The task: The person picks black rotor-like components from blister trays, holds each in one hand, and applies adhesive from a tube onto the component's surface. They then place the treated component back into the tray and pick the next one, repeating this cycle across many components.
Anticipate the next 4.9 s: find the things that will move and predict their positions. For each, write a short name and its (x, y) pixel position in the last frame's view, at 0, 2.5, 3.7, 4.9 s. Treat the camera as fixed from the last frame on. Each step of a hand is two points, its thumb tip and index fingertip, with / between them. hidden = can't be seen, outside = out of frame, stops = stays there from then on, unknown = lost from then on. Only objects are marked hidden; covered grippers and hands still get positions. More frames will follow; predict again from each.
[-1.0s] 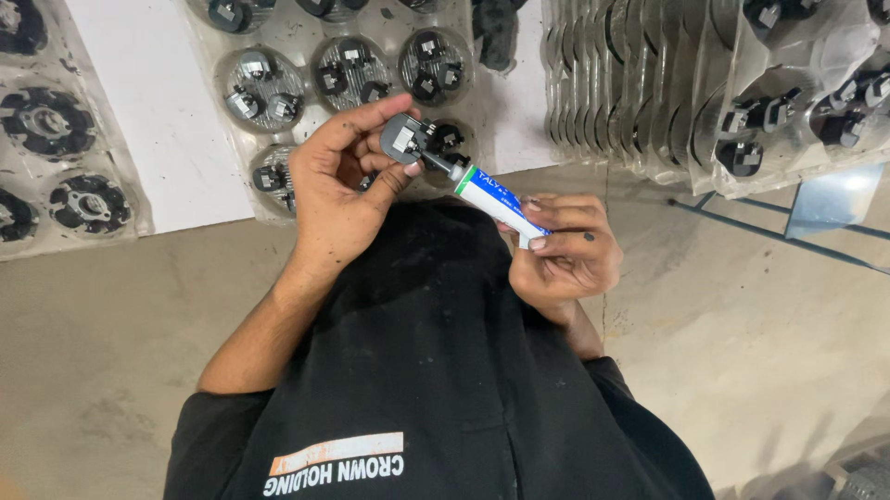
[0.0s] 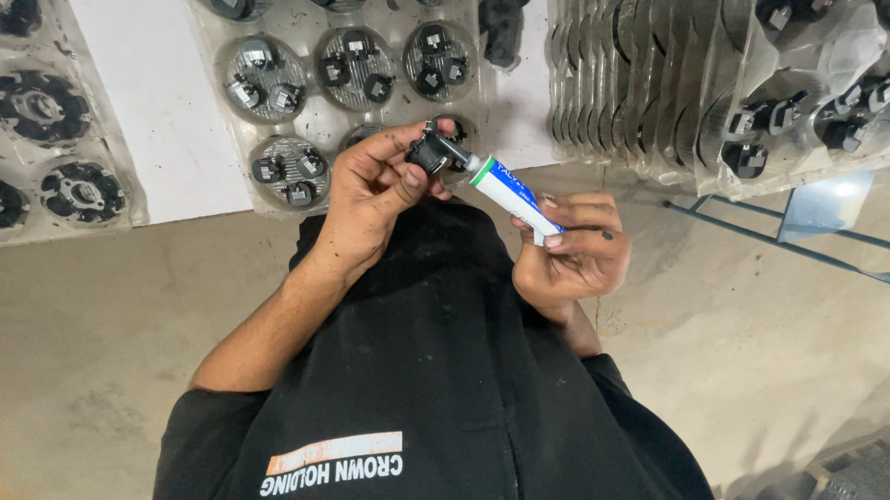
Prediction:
white and blue adhesive tube: (509, 193) (553, 46) (263, 187) (202, 202)
small black coil component: (431, 151) outside hidden hidden
small black coil component: hidden hidden (154, 118) (129, 146)
left hand: (421, 172)/(438, 128) outside (176, 144)/(133, 80) (151, 169)/(119, 112)
right hand: (523, 208)/(560, 237) (569, 79)/(617, 80) (283, 201)/(316, 219) (242, 215)/(234, 241)

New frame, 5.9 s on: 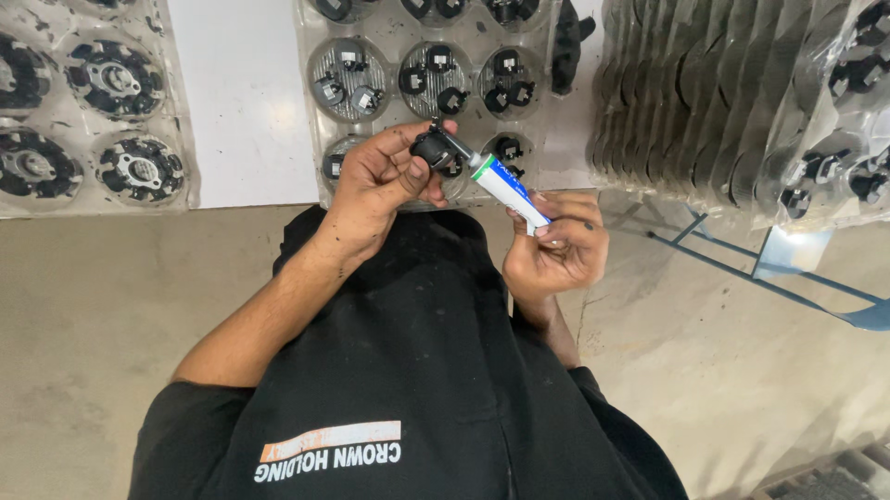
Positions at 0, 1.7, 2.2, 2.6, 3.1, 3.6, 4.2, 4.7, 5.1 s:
white and blue adhesive tube: (506, 190) (731, 178) (769, 231) (807, 255) (800, 271) (799, 293) (784, 304) stops
small black coil component: hidden hidden hidden (652, 104) (765, 225) (810, 276) (788, 285) (776, 278) (757, 271)
left hand: (425, 163)/(448, 130) outside (570, 38)/outside (637, 90)/(632, 64) (723, 223)/(730, 184) (749, 264)/(778, 232) (735, 279)/(758, 243) (727, 275)/(748, 238) (722, 269)/(731, 231)
right hand: (517, 201)/(552, 228) (727, 197)/(768, 209) (767, 250)/(808, 262) (803, 270)/(845, 284) (795, 285)/(841, 294) (798, 299)/(838, 323) (798, 313)/(818, 336) (794, 313)/(813, 335) (788, 311)/(814, 332)

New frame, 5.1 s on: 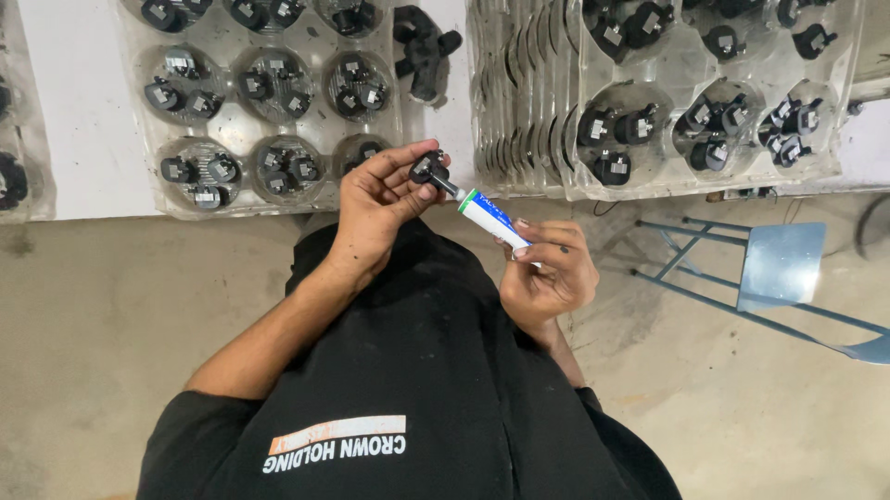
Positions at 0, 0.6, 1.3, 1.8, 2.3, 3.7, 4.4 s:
white and blue adhesive tube: (489, 219) (499, 211) (506, 182) (496, 164) (484, 150) (492, 159) (490, 169)
small black coil component: (427, 168) (444, 174) (441, 150) outside outside stops
small black coil component: (348, 19) (348, 19) (348, 19) (348, 19) (348, 19) (398, 105) (419, 121)
left hand: (433, 189)/(432, 142) (437, 188)/(449, 159) (427, 154)/(446, 136) outside outside (415, 106)/(388, 38) (422, 129)/(419, 68)
right hand: (515, 235)/(527, 248) (521, 226)/(537, 246) (525, 202)/(544, 216) (508, 179)/(530, 188) (497, 165)/(517, 170) (503, 174)/(542, 190) (512, 184)/(527, 203)

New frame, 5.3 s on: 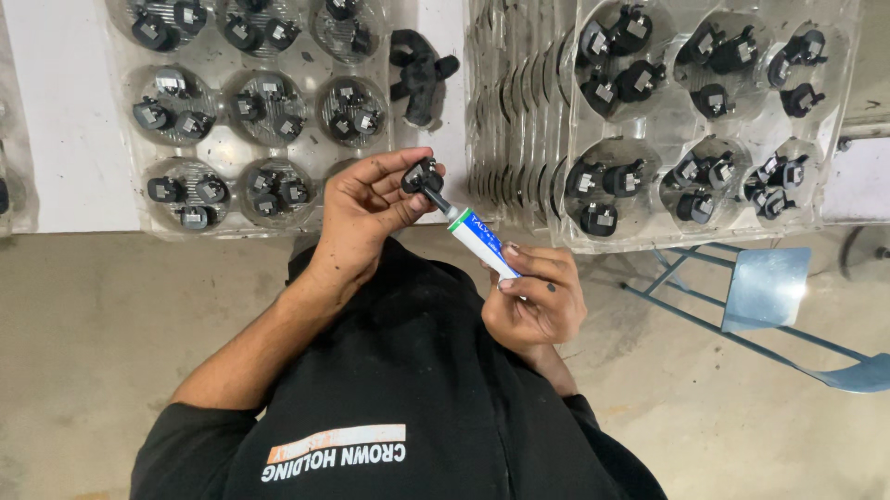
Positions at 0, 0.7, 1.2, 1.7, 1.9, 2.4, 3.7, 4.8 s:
white and blue adhesive tube: (480, 242) (507, 236) (513, 232) (526, 250) (532, 252) (518, 294) (741, 432) outside
small black coil component: (421, 178) (443, 193) (445, 188) (346, 19) (345, 35) (337, 45) hidden hidden
small black coil component: hidden hidden hidden hidden hidden hidden (613, 311) (775, 166)
left hand: (427, 202)/(424, 152) (434, 207)/(446, 175) (431, 195)/(445, 168) (350, 39)/(331, 19) (346, 50)/(319, 34) (350, 62)/(314, 38) (609, 310)/(607, 302) (769, 168)/(785, 163)
right hand: (503, 254)/(514, 281) (522, 247)/(538, 277) (529, 245)/(552, 271) (530, 263)/(568, 287) (536, 265)/(567, 290) (518, 310)/(546, 336) (732, 442)/(749, 464) outside

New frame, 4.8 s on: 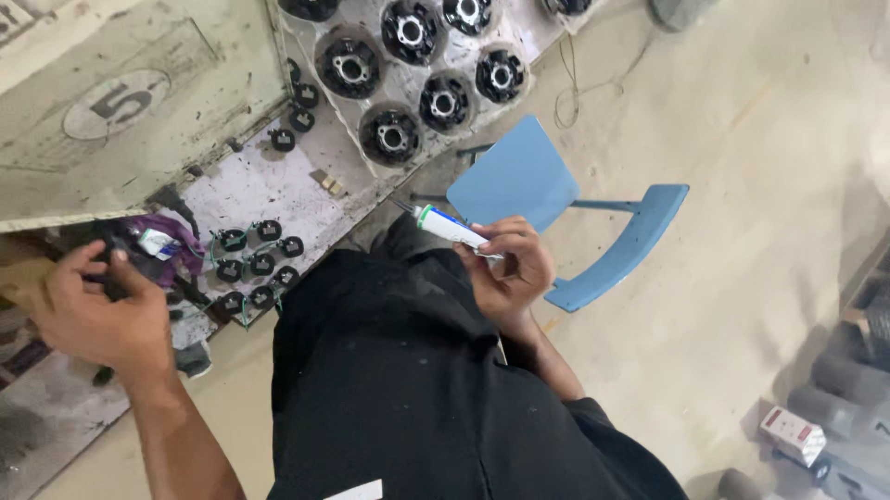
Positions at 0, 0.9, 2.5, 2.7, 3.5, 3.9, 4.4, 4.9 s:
white and blue adhesive tube: (448, 228) outside (498, 138) (497, 131) (503, 122) (505, 121) (520, 96) (532, 35)
left hand: (123, 268)/(116, 256) (383, 85)/(378, 75) (505, 139)/(483, 138) (504, 133)/(481, 131) (508, 128)/(484, 123) (508, 127)/(485, 118) (526, 99)/(507, 93) (488, 103)/(478, 94)
right hand: (460, 236)/(489, 236) outside outside outside outside outside (534, 103)/(529, 81) (547, 41)/(555, 26)

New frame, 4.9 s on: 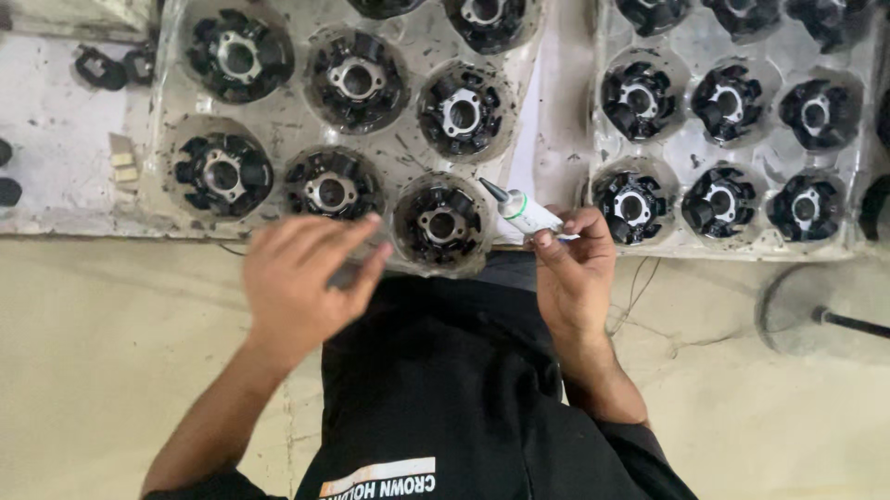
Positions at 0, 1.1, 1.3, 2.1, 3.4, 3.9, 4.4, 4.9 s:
white and blue adhesive tube: (528, 217) (529, 223) (530, 245) (517, 288) (520, 284) (518, 284) (515, 281) (531, 272)
black stator with metal center ring: (221, 172) (319, 225) (359, 166) (429, 219) (420, 218) (422, 218) (411, 214) (230, 169)
left hand: (381, 243)/(366, 220) (264, 256)/(308, 188) (310, 195)/(343, 112) (417, 232)/(448, 187) (360, 198)/(410, 168) (358, 194)/(415, 175) (341, 188)/(400, 172) (200, 140)/(212, 130)
right hand: (541, 238)/(566, 231) (539, 241)/(564, 228) (538, 258)/(576, 257) (541, 306)/(547, 328) (540, 296)/(556, 331) (540, 305)/(546, 326) (536, 294)/(557, 320) (537, 279)/(574, 305)

